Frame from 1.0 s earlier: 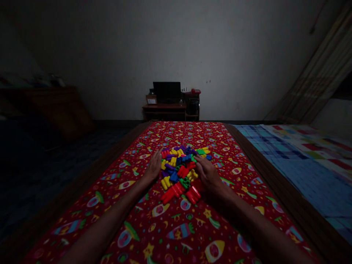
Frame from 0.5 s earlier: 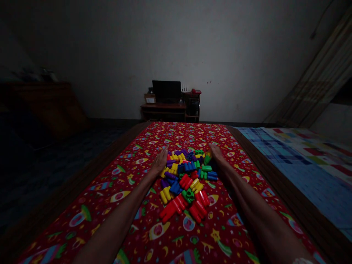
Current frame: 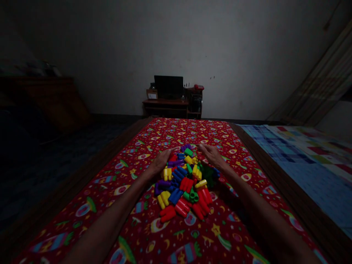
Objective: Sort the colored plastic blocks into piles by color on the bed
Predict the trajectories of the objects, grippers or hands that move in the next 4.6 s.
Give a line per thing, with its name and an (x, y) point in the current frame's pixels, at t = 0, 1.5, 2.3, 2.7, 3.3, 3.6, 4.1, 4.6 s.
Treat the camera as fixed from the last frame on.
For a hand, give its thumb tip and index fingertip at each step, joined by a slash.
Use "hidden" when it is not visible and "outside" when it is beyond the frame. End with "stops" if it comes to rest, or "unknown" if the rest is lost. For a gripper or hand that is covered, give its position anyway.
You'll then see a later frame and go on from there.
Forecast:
yellow plastic block: hidden (200, 162) (235, 150) (236, 149) hidden hidden hidden hidden
yellow plastic block: (190, 161) (190, 161) (190, 161) (190, 161) (233, 151) hidden hidden hidden
right hand: (197, 147)/(191, 152) (246, 151)/(243, 147) (231, 150)/(227, 145) (196, 160)/(189, 153) (233, 149)/(230, 141) (214, 156)/(209, 155) (210, 166)/(203, 165) (204, 180)/(196, 171)

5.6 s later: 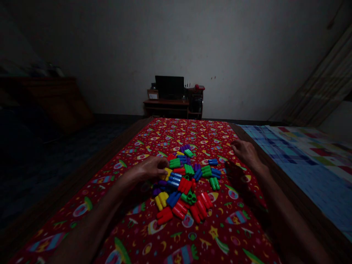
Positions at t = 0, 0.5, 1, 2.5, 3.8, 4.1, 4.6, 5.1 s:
yellow plastic block: (167, 174) (192, 160) (239, 152) hidden hidden hidden hidden hidden
yellow plastic block: hidden hidden hidden hidden hidden (179, 154) (211, 151) (245, 152)
left hand: (168, 172)/(166, 170) (182, 163)/(182, 156) (163, 174)/(161, 173) (181, 151)/(182, 152) unknown
right hand: (232, 147)/(229, 146) (194, 161)/(192, 157) (242, 144)/(241, 144) (216, 148)/(212, 146) (218, 150)/(217, 153) (212, 154)/(210, 155) (212, 149)/(210, 152) (249, 148)/(247, 150)

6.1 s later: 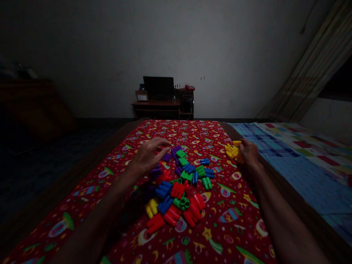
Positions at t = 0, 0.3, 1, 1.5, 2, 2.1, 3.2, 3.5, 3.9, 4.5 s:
yellow plastic block: (152, 208) (152, 208) (154, 204) (168, 188) (230, 145) (230, 147) hidden hidden hidden hidden
yellow plastic block: hidden hidden hidden hidden hidden hidden (193, 156) (174, 173) (221, 139) hidden
left hand: (171, 148)/(171, 148) (152, 161)/(152, 161) (149, 203)/(152, 192) (158, 185)/(158, 179) (156, 183)/(158, 182) (156, 184)/(157, 182) (175, 179)/(174, 174) (181, 184)/(180, 183) (170, 183)/(168, 174) (147, 173)/(149, 174)
right hand: (239, 144)/(237, 141) (236, 143)/(233, 145) (187, 166)/(186, 171) (169, 193)/(163, 180) (230, 147)/(229, 144) (231, 149)/(230, 145) (191, 161)/(187, 163) (175, 178)/(170, 180) (219, 142)/(221, 146) (230, 148)/(228, 149)

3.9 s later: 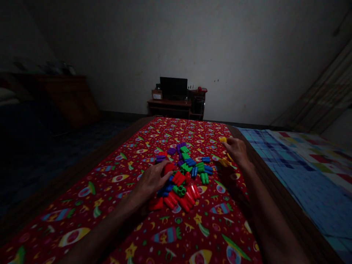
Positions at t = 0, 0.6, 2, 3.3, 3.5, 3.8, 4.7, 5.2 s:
yellow plastic block: (224, 163) (224, 163) (226, 150) stops
blue plastic block: (206, 159) (206, 159) (206, 159) (206, 159) (201, 161) (193, 163) hidden hidden
green plastic block: (205, 178) (205, 178) (205, 178) (204, 178) (204, 178) (201, 186) stops
left hand: (171, 172)/(171, 165) (153, 161)/(155, 163) (149, 163)/(152, 165) (149, 163)/(152, 165) (148, 162)/(152, 163) (146, 161)/(150, 159) (147, 163)/(153, 163) (147, 163)/(152, 164)
right hand: (221, 142)/(222, 147) (231, 150)/(230, 151) (231, 146)/(231, 144) (185, 175)/(179, 170) (195, 156)/(192, 153) (194, 157)/(189, 153) (189, 150)/(186, 148) (178, 157)/(175, 154)

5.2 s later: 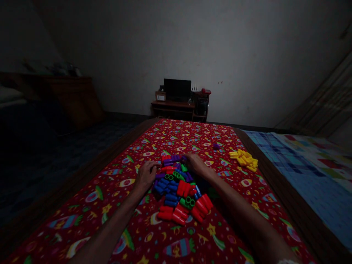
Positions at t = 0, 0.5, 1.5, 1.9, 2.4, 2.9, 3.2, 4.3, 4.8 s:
purple plastic block: (184, 159) (195, 152) hidden hidden hidden hidden hidden hidden hidden
purple plastic block: (176, 158) (176, 158) (204, 146) (214, 148) hidden hidden hidden hidden hidden
purple plastic block: hidden hidden (183, 157) (187, 158) (187, 161) (211, 150) (213, 153) hidden hidden
purple plastic block: hidden hidden hidden hidden hidden (176, 159) (177, 159) (174, 154) (210, 149)
left hand: (155, 167)/(160, 167) (155, 167)/(160, 168) (183, 160)/(180, 165) (187, 162)/(183, 166) (185, 164)/(184, 164) (174, 155)/(175, 153) (176, 161)/(178, 153) (173, 159)/(176, 154) (177, 165)/(177, 165)
right hand: (186, 160)/(182, 158) (196, 152)/(194, 151) (203, 146)/(201, 148) (212, 149)/(213, 142) (195, 149)/(192, 147) (211, 146)/(209, 150) (217, 143)/(215, 143) (202, 146)/(198, 145) (211, 146)/(209, 147)

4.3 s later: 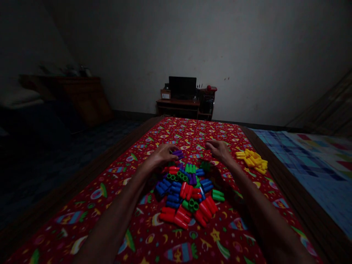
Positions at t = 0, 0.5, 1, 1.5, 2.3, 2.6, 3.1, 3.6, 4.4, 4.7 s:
purple plastic block: (178, 153) (215, 148) hidden hidden hidden hidden hidden hidden hidden hidden
purple plastic block: hidden (181, 165) (180, 163) (192, 158) (210, 151) (213, 152) hidden hidden hidden hidden
purple plastic block: hidden hidden hidden hidden (186, 156) (189, 155) (217, 149) hidden hidden hidden
purple plastic block: hidden hidden hidden hidden hidden hidden (185, 171) (191, 155) (211, 140) (218, 148)
left hand: (176, 158)/(179, 153) (181, 164)/(181, 164) (179, 159)/(183, 158) (185, 165)/(188, 165) (185, 160)/(185, 158) (189, 158)/(189, 155) (186, 174)/(184, 172) (188, 156)/(186, 156) (194, 159)/(188, 164) (194, 160)/(188, 164)
right hand: (206, 145)/(202, 144) (216, 145)/(214, 146) (206, 148)/(201, 148) (188, 165)/(186, 166) (209, 154)/(207, 154) (211, 148)/(209, 144) (218, 152)/(221, 158) (205, 149)/(202, 152) (210, 141)/(208, 141) (221, 144)/(220, 142)

